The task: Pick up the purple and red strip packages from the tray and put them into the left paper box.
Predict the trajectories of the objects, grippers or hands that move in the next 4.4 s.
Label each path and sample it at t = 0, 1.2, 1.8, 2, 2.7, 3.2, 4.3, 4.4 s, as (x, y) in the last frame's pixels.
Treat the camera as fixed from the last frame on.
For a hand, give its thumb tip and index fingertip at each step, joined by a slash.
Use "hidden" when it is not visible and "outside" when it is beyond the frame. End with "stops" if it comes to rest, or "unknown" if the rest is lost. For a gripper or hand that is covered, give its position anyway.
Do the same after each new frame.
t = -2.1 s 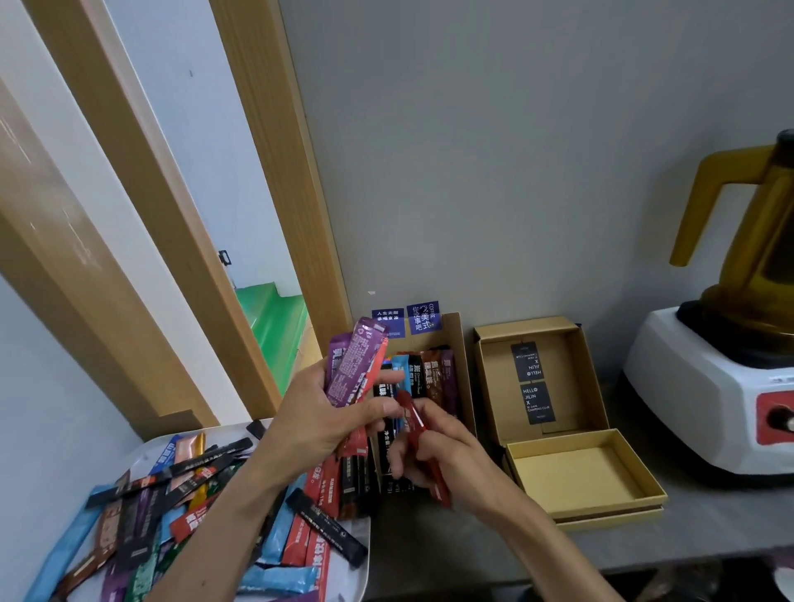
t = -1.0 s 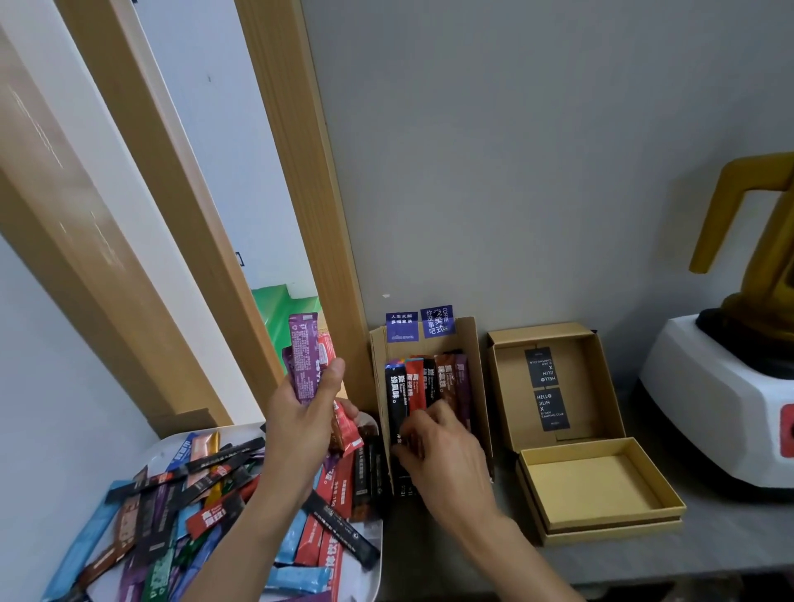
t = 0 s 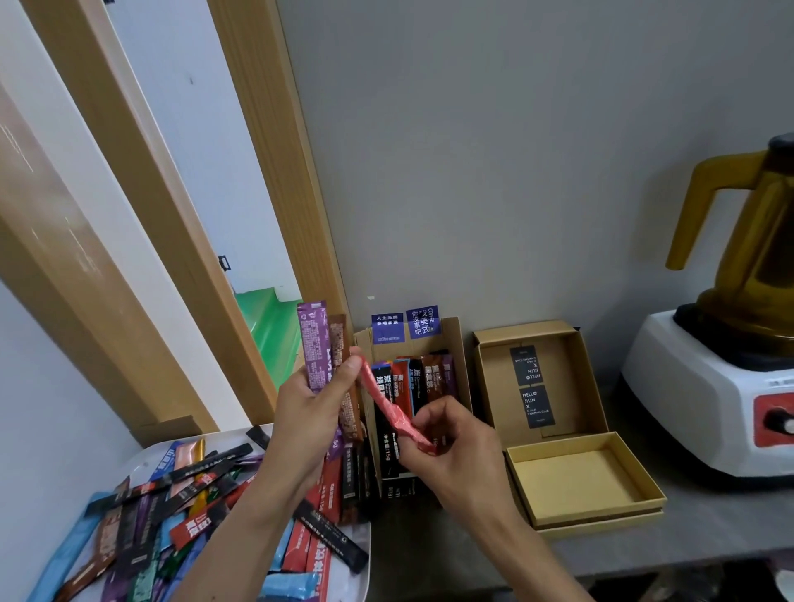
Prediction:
coral red strip package: (391, 407) (419, 395) stops
brown strip package: (344, 379) (349, 395) (390, 384) (392, 385) (440, 384) stops
purple strip package: (316, 354) (317, 354) (335, 347) (339, 346) (354, 389) (382, 381) (408, 394) (391, 409)
purple strip package: hidden hidden (320, 356) (323, 356) (331, 368) (342, 387) (333, 362) (337, 362)
left hand: (356, 357)/(362, 353) (355, 356)/(353, 356) (370, 357)/(364, 352) (373, 359)/(367, 352) (348, 365)/(358, 363) (367, 363)/(379, 354) (365, 344)/(366, 335) (382, 361)/(373, 339)
right hand: (399, 442)/(415, 428) (413, 435)/(423, 404) (386, 431)/(412, 432) (387, 431)/(409, 434) (418, 424)/(437, 407) (383, 430)/(399, 427) (405, 428)/(422, 408) (400, 440)/(416, 418)

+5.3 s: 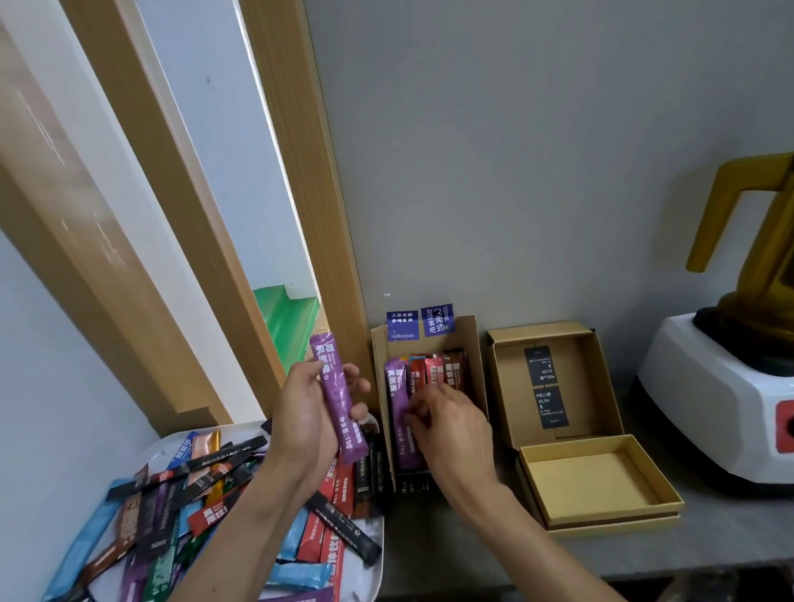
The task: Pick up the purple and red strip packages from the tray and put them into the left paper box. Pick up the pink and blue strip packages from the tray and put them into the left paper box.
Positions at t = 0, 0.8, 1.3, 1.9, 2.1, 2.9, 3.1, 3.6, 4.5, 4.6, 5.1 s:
purple strip package: (337, 397) (365, 391) (404, 392) (442, 392) (452, 382) (450, 403) stops
coral red strip package: (314, 528) (314, 528) (314, 528) (314, 528) (314, 528) (314, 528) (314, 528) (314, 528) (290, 478) (273, 460) (164, 442)
light blue strip package: hidden hidden hidden hidden hidden (278, 516) (278, 516) (278, 516) (264, 510) (248, 494) (140, 482)
dark red strip package: hidden hidden hidden hidden hidden hidden hidden (327, 477) (321, 490) (318, 496) (309, 453)
left hand: (324, 355)/(340, 349) (360, 358)/(345, 318) (385, 365)/(371, 348) (351, 372)/(347, 373) (330, 400)/(324, 403) (241, 481)/(238, 473) (236, 482)/(234, 474) (315, 464)/(304, 463) (293, 457)/(286, 463) (279, 437)/(273, 444) (177, 411)/(182, 407)
right hand: (408, 412)/(410, 397) (407, 428)/(406, 422) (426, 426)/(437, 406) (427, 429)/(451, 411) (434, 423)/(445, 411) (356, 458)/(363, 448) (349, 462)/(350, 448) (328, 467)/(346, 434) (329, 469)/(335, 479) (320, 467)/(326, 480) (307, 460)/(337, 462)

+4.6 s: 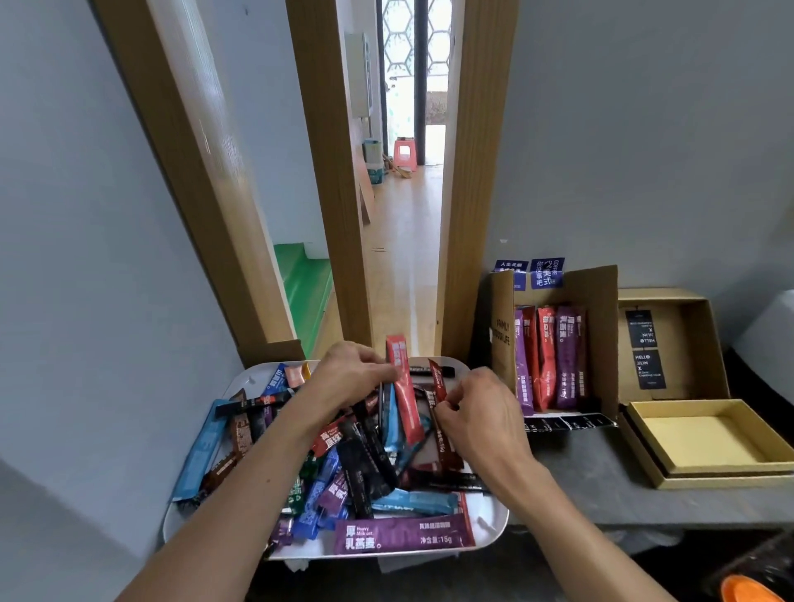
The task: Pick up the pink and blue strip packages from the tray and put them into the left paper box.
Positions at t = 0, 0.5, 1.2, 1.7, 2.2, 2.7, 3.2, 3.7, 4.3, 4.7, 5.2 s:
coral red strip package: (403, 389) (300, 359) (260, 372) (287, 347) (259, 336) (280, 394) (252, 371) (291, 293) (487, 267) (525, 290) (557, 286)
pale pink strip package: (296, 376) (296, 376) (296, 376) (302, 382) (263, 391) (262, 471) (245, 455) (313, 349) (511, 319) (543, 344) (573, 345)
light blue strip package: (392, 416) (287, 394) (273, 371) (271, 374) (269, 378) (266, 381) hidden hidden hidden hidden hidden
purple strip package: hidden hidden (367, 385) (377, 375) (387, 366) (368, 386) (374, 372) (414, 382) (511, 382) (574, 383) (574, 358)
brown strip package: (439, 382) (432, 386) (403, 344) (380, 360) (392, 343) (355, 371) (356, 356) (404, 363) (557, 349) (604, 348) (593, 355)
dark red strip package: (439, 428) (425, 388) (407, 338) (389, 358) (398, 338) (365, 368) (364, 351) (418, 356) (571, 339) (623, 346) (610, 347)
red strip package: (328, 439) (328, 439) (328, 439) (328, 439) (328, 439) (326, 435) (327, 404) (366, 353) (538, 336) (560, 317) (555, 319)
left hand: (401, 369)/(392, 376) (302, 333)/(301, 331) (289, 393)/(269, 382) (316, 383)/(285, 369) (287, 358)/(260, 344) (315, 446)/(290, 419) (296, 410)/(274, 388) (344, 318)/(325, 311) (527, 291)/(508, 287) (564, 321)/(538, 297) (605, 315)/(558, 314)
right hand: (439, 401)/(447, 414) (422, 394)/(449, 400) (396, 367)/(414, 362) (388, 393)/(389, 379) (405, 380)/(404, 361) (373, 418)/(365, 386) (369, 404)/(363, 368) (394, 405)/(404, 380) (553, 369)/(580, 341) (564, 379)/(569, 354) (563, 374)/(579, 377)

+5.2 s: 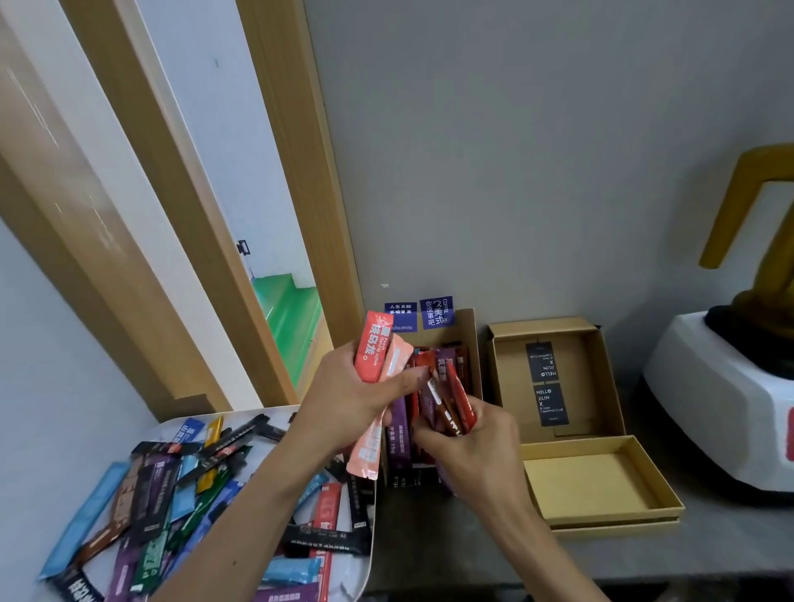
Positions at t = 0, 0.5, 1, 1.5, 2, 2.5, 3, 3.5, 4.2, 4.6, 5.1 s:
coral red strip package: (373, 346) (353, 333) (340, 330) (331, 335) (362, 339) (363, 329) (312, 332) (306, 338) (338, 337) (344, 342) (327, 339)
pale pink strip package: (378, 410) (365, 388) (356, 385) (344, 387) (370, 397) (377, 383) (332, 384) (325, 391) (352, 393) (361, 397) (348, 389)
purple strip package: (429, 410) (413, 396) (441, 370) (427, 375) (427, 375) (427, 375) (427, 375) (427, 375) (427, 375) (427, 375) hidden
brown strip package: (443, 407) (453, 418) (421, 413) (421, 412) (416, 412) (417, 372) (450, 376) stops
dark red strip package: (460, 397) (471, 407) (426, 399) (420, 398) (434, 408) (420, 413) (413, 408) (410, 423) (395, 427) (409, 402) (426, 382)
left hand: (427, 371)/(396, 369) (394, 362)/(373, 355) (386, 342)/(364, 336) (376, 355)/(363, 342) (409, 370)/(391, 355) (404, 346)/(384, 328) (354, 335)/(342, 341) (347, 343)/(335, 354) (384, 358)/(366, 345) (392, 359)/(372, 349) (373, 350)/(356, 339)
right hand: (412, 429)/(427, 432) (407, 444)/(437, 402) (416, 437)/(448, 408) (413, 429)/(442, 404) (395, 439)/(401, 430) (399, 435)/(441, 402) (425, 432)/(452, 405) (426, 446)/(454, 411) (399, 431)/(401, 419) (401, 434)/(428, 432) (418, 436)/(444, 398)

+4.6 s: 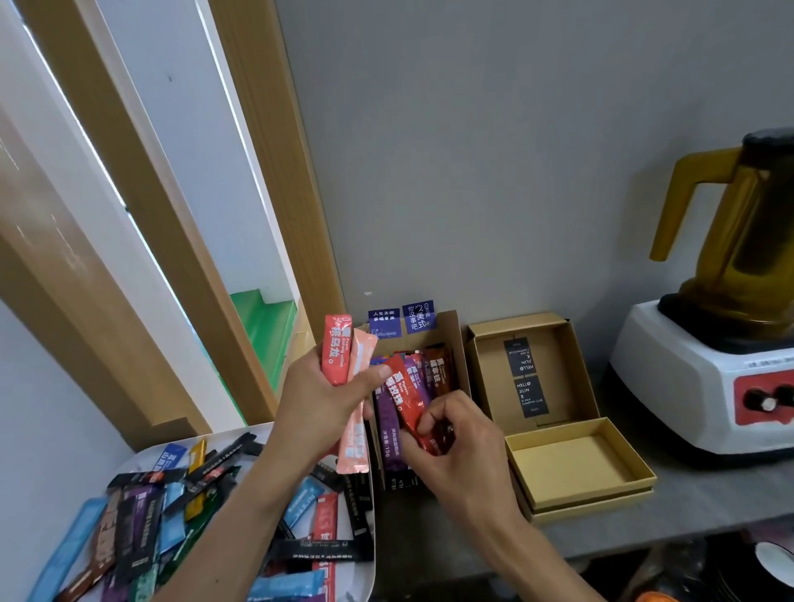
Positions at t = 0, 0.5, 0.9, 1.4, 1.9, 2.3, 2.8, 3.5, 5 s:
coral red strip package: (336, 350) (320, 348) (316, 351) (317, 348) (318, 354) (339, 389) (301, 379) (334, 393) (402, 413)
pale pink strip package: (356, 402) (343, 396) (336, 399) (342, 396) (384, 388) (414, 385) (397, 400) (381, 414) (381, 414)
light blue strip package: hidden hidden hidden hidden (331, 341) (356, 382) (317, 370) (312, 387) (392, 388)
dark red strip package: (409, 400) (418, 382) (421, 375) stops
left hand: (385, 363)/(364, 355) (365, 356)/(348, 347) (357, 359)/(340, 347) (358, 342)/(352, 348) (365, 344)/(355, 360) (385, 407)/(379, 417) (314, 350)/(325, 381) (331, 357)/(334, 359) (376, 372)/(379, 347)
right hand: (397, 435)/(423, 430) (411, 437)/(433, 398) (400, 430)/(416, 406) (399, 408)/(408, 396) (394, 420)/(394, 429) (411, 386)/(412, 371) (394, 400)/(396, 389) (388, 429)/(395, 421) (392, 445)/(411, 445)

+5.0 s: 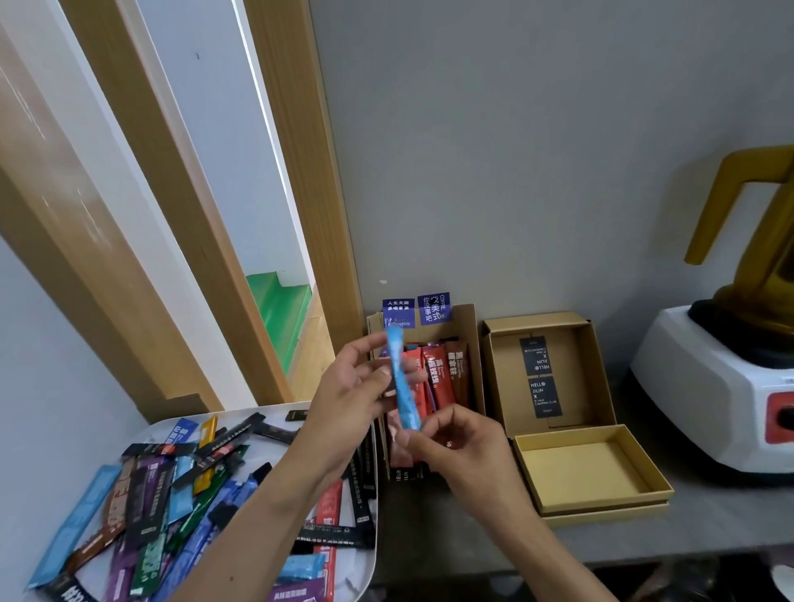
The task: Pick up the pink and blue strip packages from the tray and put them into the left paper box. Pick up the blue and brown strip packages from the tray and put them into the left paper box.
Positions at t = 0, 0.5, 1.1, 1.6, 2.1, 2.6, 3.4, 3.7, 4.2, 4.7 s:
light blue strip package: (403, 380) (431, 391) (433, 392) (423, 405) stops
black strip package: (333, 535) (333, 535) (333, 535) (333, 535) (333, 535) (328, 533) (317, 504) (343, 526) hidden hidden
black strip package: hidden hidden hidden hidden (226, 544) (234, 543) (277, 442) (265, 442) (265, 442) hidden
blue and brown strip packages: (301, 483) (301, 483) (301, 483) (301, 483) (301, 483) (301, 483) (301, 483) (302, 484) (307, 484) (270, 434)
red strip package: hidden hidden hidden hidden hidden (287, 539) (287, 539) (287, 539) (285, 542) (305, 504)
left hand: (388, 362)/(392, 336) (405, 358)/(403, 343) (421, 445)/(422, 407) (350, 459)/(353, 446) (237, 555)/(238, 502) (257, 524)/(263, 483) (290, 472)/(265, 470) (290, 505)/(270, 478) (292, 509)/(282, 473) (253, 464)/(248, 425)
right hand: (400, 437)/(420, 439) (423, 434)/(448, 423) (425, 442)/(429, 406) (392, 449)/(395, 424) (256, 509)/(281, 493) (316, 470)/(324, 466) (301, 519)/(327, 500) (320, 502)/(333, 496) (292, 529)/(326, 504) (300, 506)/(317, 474)

